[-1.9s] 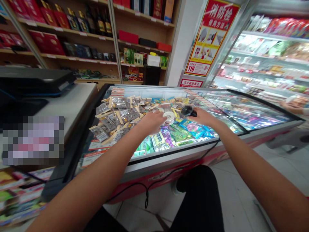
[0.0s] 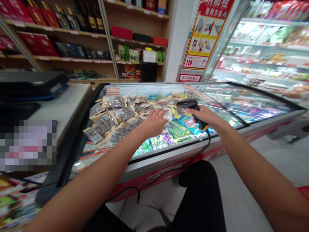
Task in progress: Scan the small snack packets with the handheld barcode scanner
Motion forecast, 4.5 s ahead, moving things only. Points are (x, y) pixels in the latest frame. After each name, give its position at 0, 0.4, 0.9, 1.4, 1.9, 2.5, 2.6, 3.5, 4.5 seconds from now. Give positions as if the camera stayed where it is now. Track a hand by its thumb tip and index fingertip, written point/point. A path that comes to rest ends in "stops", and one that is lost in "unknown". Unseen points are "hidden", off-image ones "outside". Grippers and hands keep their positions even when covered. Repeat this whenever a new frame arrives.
black and yellow barcode scanner: (192, 108) (174, 102) (184, 109) (191, 115) (191, 116) (188, 101) (184, 103) (204, 117) (204, 112)
small brown snack packet: hidden hidden hidden hidden hidden hidden (158, 122) (175, 114) (186, 110)
left hand: (164, 126)/(167, 124) (158, 124)/(157, 125) (167, 132)/(170, 124) (176, 136)/(176, 126) (178, 144)/(176, 132) (169, 129)/(166, 121) (165, 124)/(163, 118) (179, 138)/(177, 122) (178, 134)/(170, 120)
right hand: (184, 110)/(189, 115) (169, 106)/(175, 109) (179, 110)/(182, 116) (188, 108)/(190, 122) (187, 109)/(187, 121) (179, 105)/(184, 106) (177, 108)/(182, 108) (198, 112)/(199, 121) (196, 109)/(198, 117)

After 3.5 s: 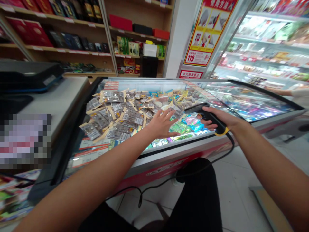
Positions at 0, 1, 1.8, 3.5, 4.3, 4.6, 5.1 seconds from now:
black and yellow barcode scanner: (207, 114) (207, 109) (196, 109) (203, 105) (207, 115) (205, 119) (202, 100)
small brown snack packet: (176, 111) (188, 107) hidden hidden hidden hidden hidden
small brown snack packet: hidden hidden (177, 120) (190, 121) (184, 120) (180, 121) (191, 108)
left hand: (180, 135)/(178, 119) (178, 131)/(171, 117) (186, 147)/(180, 128) (190, 146)/(192, 129) (194, 148)/(192, 129) (193, 148)/(188, 132) (185, 135)/(179, 119)
right hand: (200, 109)/(201, 118) (199, 105)/(199, 114) (191, 103)/(190, 114) (196, 101)/(196, 111) (203, 110)/(202, 122) (200, 113)/(202, 126) (193, 102)/(201, 109)

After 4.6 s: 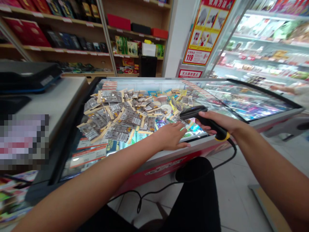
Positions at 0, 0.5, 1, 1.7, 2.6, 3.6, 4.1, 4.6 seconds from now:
black and yellow barcode scanner: (202, 118) (199, 99) (186, 99) (207, 118) (214, 118) (182, 87) (175, 91) (194, 94)
small brown snack packet: (178, 121) (189, 107) hidden hidden hidden hidden hidden hidden
left hand: (191, 147)/(185, 131) (183, 134)/(177, 118) (180, 134)/(178, 117) (181, 136)/(182, 121) (180, 135)/(179, 120) (180, 130)/(168, 116) (179, 132)/(176, 115) (178, 131)/(178, 115)
right hand: (197, 112)/(200, 125) (191, 101)/(199, 108) (182, 105)/(188, 108) (204, 111)/(204, 124) (211, 111)/(211, 124) (176, 94)/(180, 96) (176, 101)/(176, 96) (192, 105)/(192, 104)

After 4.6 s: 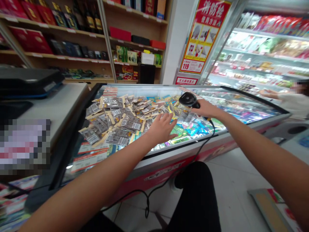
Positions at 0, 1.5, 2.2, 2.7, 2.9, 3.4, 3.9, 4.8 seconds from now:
black and yellow barcode scanner: (191, 101) (207, 126) (203, 119) (184, 110) (184, 108) (199, 115) (199, 115) (182, 110)
left hand: (177, 135)/(176, 120) (185, 147)/(180, 126) (180, 139)/(169, 121) (166, 141)/(167, 127) (142, 146)/(149, 133) (133, 139)/(137, 133) (133, 125)/(98, 87) (146, 131)/(131, 142)
right hand: (189, 111)/(190, 110) (197, 122)/(198, 129) (195, 124)/(199, 127) (179, 117)/(184, 112) (178, 115)/(187, 105) (155, 118)/(158, 106) (164, 116)/(177, 85) (175, 115)/(184, 108)

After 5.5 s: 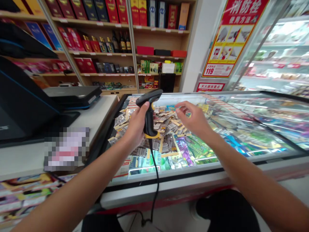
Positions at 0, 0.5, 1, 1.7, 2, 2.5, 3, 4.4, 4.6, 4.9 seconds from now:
black and yellow barcode scanner: (149, 111) (148, 116) (155, 119) (169, 127) (169, 126) (166, 125) (169, 124) (178, 131) (171, 126) (169, 126)
small brown snack packet: hidden (164, 119) (171, 122) (184, 112) (188, 110) (206, 119) hidden hidden hidden hidden
small brown snack packet: hidden hidden hidden hidden hidden (186, 124) (185, 120) hidden (208, 118) hidden
left hand: (151, 102)/(152, 109) (150, 112)/(154, 118) (153, 116)/(157, 123) (169, 130)/(162, 140) (168, 128)/(162, 138) (160, 123)/(165, 126) (163, 124)/(166, 127) (177, 136)/(176, 136) (166, 125)/(170, 131) (165, 122)/(169, 130)
right hand: (175, 110)/(174, 110) (168, 132)/(171, 127) (172, 127)/(178, 129) (180, 103)/(183, 107) (186, 102)/(188, 105) unknown

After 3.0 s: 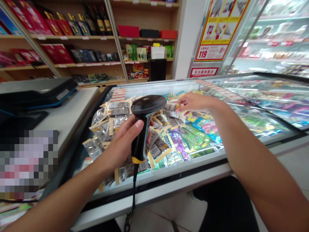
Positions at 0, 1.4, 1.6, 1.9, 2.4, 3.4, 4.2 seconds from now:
black and yellow barcode scanner: (144, 121) (158, 130) (148, 124) (147, 124) (162, 133) (150, 127) (153, 128)
small brown snack packet: (174, 111) hidden (203, 107) hidden hidden hidden hidden
small brown snack packet: hidden hidden (174, 118) (174, 118) (173, 104) hidden hidden
small brown snack packet: hidden hidden hidden hidden hidden (170, 107) (174, 99)
left hand: (143, 121)/(151, 123) (163, 135)/(163, 134) (148, 120)/(156, 127) (146, 118)/(155, 125) (167, 137)/(164, 141) (153, 122)/(157, 128) (155, 125)/(162, 131)

